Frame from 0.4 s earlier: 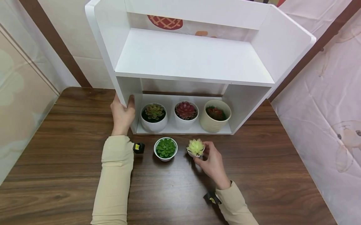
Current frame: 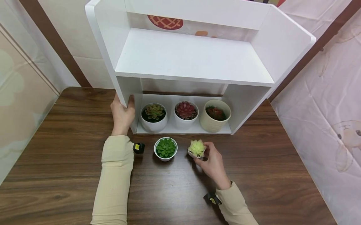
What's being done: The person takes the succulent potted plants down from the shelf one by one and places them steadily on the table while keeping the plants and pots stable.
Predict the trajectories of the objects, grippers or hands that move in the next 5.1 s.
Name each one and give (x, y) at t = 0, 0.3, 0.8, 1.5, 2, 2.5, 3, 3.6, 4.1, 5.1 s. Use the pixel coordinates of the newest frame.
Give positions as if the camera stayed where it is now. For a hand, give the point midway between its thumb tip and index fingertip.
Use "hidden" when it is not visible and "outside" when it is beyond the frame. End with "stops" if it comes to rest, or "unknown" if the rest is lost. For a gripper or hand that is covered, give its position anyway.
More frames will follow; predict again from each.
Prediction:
right hand: (192, 152) (192, 152) (190, 149) (187, 145) (183, 140) (179, 136) (176, 133) (170, 131) (165, 130) (160, 126)

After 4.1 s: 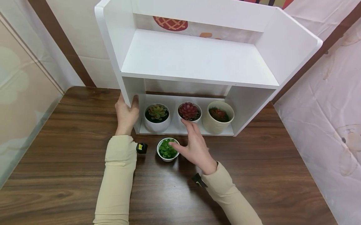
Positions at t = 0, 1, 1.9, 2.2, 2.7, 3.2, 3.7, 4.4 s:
right hand: (168, 130) (163, 126) (157, 122) (156, 121) (155, 119) (153, 117) (151, 114) (150, 115)

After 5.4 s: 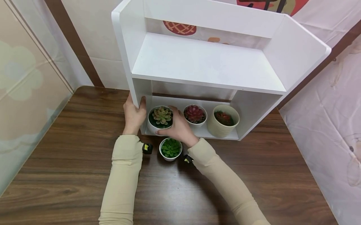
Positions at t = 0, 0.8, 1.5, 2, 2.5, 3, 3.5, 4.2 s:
green pink-tipped succulent in a wide white pot: (161, 119) (165, 124) (165, 131) (165, 140) (165, 151) (165, 164) (166, 176) (170, 178)
right hand: (156, 118) (160, 123) (160, 130) (161, 140) (160, 150) (160, 162) (161, 173) (164, 176)

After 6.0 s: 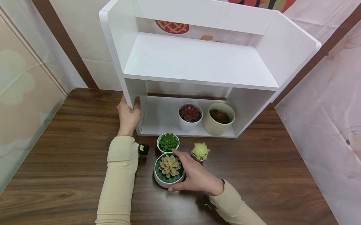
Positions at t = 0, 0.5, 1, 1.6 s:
right hand: (163, 168) (167, 157) (174, 141) (181, 124)

